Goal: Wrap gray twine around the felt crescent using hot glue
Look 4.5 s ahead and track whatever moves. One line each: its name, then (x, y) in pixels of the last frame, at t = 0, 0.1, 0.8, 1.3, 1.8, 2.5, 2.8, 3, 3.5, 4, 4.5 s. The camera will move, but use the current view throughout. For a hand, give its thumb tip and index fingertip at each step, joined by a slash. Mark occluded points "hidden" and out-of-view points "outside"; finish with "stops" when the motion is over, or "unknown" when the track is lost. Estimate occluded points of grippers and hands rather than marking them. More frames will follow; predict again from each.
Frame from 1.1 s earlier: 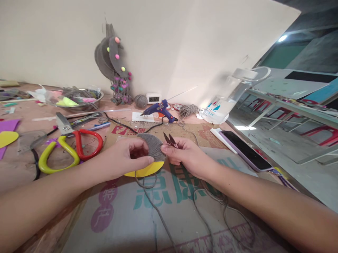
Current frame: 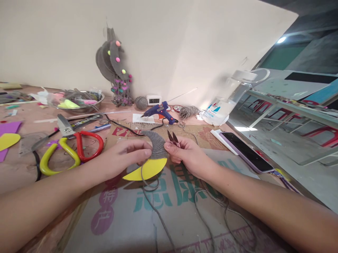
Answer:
yellow felt crescent partly wrapped in twine: (157, 153) (157, 153) (159, 155) (150, 154) (147, 154) (149, 155) (155, 152) (158, 150) (160, 148) (160, 150) (158, 152)
small thread snips: (174, 141) (174, 140) (174, 140) (166, 148) (158, 155) (157, 156) (173, 146) (173, 145) (175, 140) (173, 143) (171, 142)
left hand: (153, 152)/(150, 160) (153, 152)/(150, 159) (155, 155)/(147, 166) (149, 147)/(146, 156) (145, 148)/(140, 158) (146, 149)/(144, 158) (151, 146)/(143, 158) (151, 145)/(144, 159) (153, 156)/(149, 161) (154, 155)/(148, 164) (153, 147)/(145, 162)
right hand: (165, 145)/(168, 151) (166, 145)/(168, 151) (164, 145)/(169, 152) (165, 154)/(159, 143) (163, 160)/(158, 151) (163, 161)/(158, 154) (162, 150)/(160, 146) (162, 149)/(164, 156) (165, 145)/(163, 148) (164, 146)/(169, 155) (163, 149)/(167, 156)

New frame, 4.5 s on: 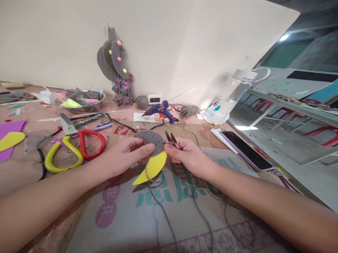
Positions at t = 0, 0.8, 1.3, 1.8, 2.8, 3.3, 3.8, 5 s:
yellow felt crescent partly wrapped in twine: (159, 150) (152, 154) (151, 155) (151, 156) (152, 155) (155, 150) (158, 148) (153, 151)
small thread snips: (172, 140) (162, 155) (160, 156) (161, 155) (162, 154) (170, 143) (173, 147) (166, 149)
left hand: (155, 145)/(147, 160) (151, 143)/(143, 161) (150, 145)/(143, 162) (152, 146)/(144, 162) (152, 145)/(145, 160) (151, 142)/(146, 158) (155, 149)/(151, 157) (152, 141)/(146, 151)
right hand: (165, 147)/(167, 154) (163, 159)/(160, 153) (162, 159)/(159, 154) (160, 161)/(160, 154) (161, 159)/(161, 154) (168, 149)/(167, 143) (162, 149)/(165, 154) (165, 154)/(162, 145)

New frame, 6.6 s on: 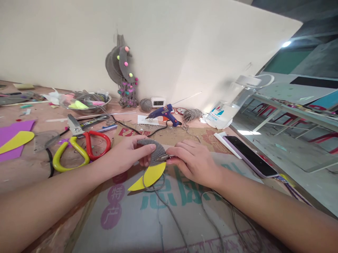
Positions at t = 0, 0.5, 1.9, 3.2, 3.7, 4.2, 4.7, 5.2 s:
yellow felt crescent partly wrapped in twine: (157, 159) (157, 159) (160, 157) (158, 153) (155, 149) stops
small thread snips: (166, 157) (168, 155) (173, 149) (179, 137) stops
blue hot glue gun: (164, 112) (164, 112) (164, 112) (168, 107) (201, 132) (191, 161) (188, 161) (187, 163)
left hand: (158, 147)/(153, 155) (158, 146)/(152, 156) (159, 146)/(153, 152) (155, 139)/(152, 146) (152, 136)/(148, 142) stops
right hand: (169, 161)/(168, 154) (170, 158)/(170, 152) (162, 155)/(163, 150) (167, 114)/(168, 113) (190, 146)/(187, 146) (180, 170)/(186, 170) (177, 169)/(186, 167) (175, 171)/(187, 169)

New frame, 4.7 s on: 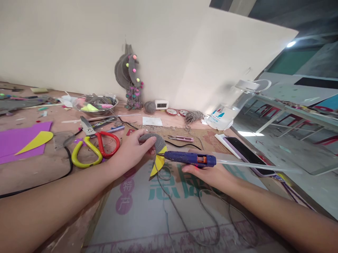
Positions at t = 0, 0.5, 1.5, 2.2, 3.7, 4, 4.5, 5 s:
yellow felt crescent partly wrapped in twine: (160, 149) (160, 149) (161, 149) (160, 147) (161, 144) (161, 146) (162, 147) (158, 137)
blue hot glue gun: (190, 159) (189, 160) (193, 158) (195, 155) (209, 134) (189, 116) (167, 111) (168, 113)
left hand: (156, 138)/(153, 143) (156, 137)/(153, 143) (158, 137)/(154, 143) (157, 137)/(156, 140) (157, 135)/(154, 140) (158, 135)/(154, 141) (158, 135)/(155, 140) (151, 128)/(149, 134)
right hand: (181, 166)/(188, 165) (179, 168)/(190, 166) (182, 165)/(190, 165) (184, 162)/(183, 158) (200, 141)/(196, 152) (186, 123)/(184, 123) (167, 117)/(169, 115) (174, 154)/(172, 152)

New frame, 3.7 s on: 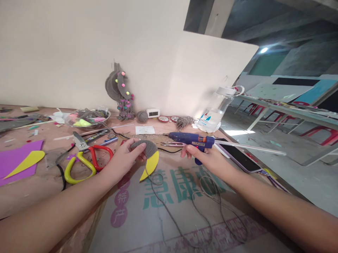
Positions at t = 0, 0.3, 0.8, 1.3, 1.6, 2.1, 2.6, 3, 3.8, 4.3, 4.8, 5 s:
yellow felt crescent partly wrapped in twine: (152, 153) (153, 154) (153, 155) (149, 146) (148, 145) (151, 156) (153, 160) stops
blue hot glue gun: (192, 140) (175, 125) (158, 120) stops
gray twine strand: (168, 211) (168, 211) (168, 211) (168, 211) (161, 206) (174, 181) (173, 182) (173, 182) (176, 185) stops
left hand: (148, 144)/(146, 149) (148, 144)/(146, 150) (149, 144)/(146, 149) (141, 138)/(141, 144) (139, 137)/(139, 142) (146, 146)/(144, 150) (149, 148)/(146, 153) (150, 150)/(147, 154) (153, 153)/(151, 161) (152, 151)/(146, 162) (152, 152)/(152, 159) (153, 153)/(152, 162)
right hand: (187, 147)/(185, 157) (174, 131)/(173, 130) (158, 125)/(160, 123) (162, 161)/(162, 159) (146, 181)/(143, 174) (166, 149)/(166, 154) (166, 153)/(167, 157) (168, 150)/(164, 151) (165, 154)/(160, 153) (162, 161)/(161, 162) (163, 159)/(163, 162) (164, 157)/(163, 163)

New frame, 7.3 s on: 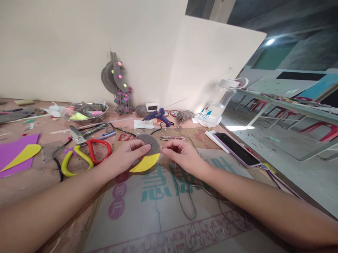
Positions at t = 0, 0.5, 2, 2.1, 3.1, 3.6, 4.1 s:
yellow felt crescent partly wrapped in twine: (153, 151) (153, 150) (153, 146) (154, 147) (151, 142) stops
blue hot glue gun: (157, 115) (157, 115) (156, 115) (158, 116) (183, 157) (180, 155) (179, 156)
gray twine strand: (176, 176) (176, 175) (180, 198) stops
left hand: (152, 147)/(147, 155) (151, 145)/(146, 154) (148, 142)/(148, 150) (148, 142)/(147, 150) (145, 138)/(144, 148) (146, 140)/(142, 150) (147, 140)/(142, 150)
right hand: (162, 150)/(164, 152) (161, 152)/(160, 151) (158, 121)/(161, 115) (159, 121)/(161, 116) (175, 167)/(178, 162) (173, 164)/(175, 158) (171, 164)/(178, 162)

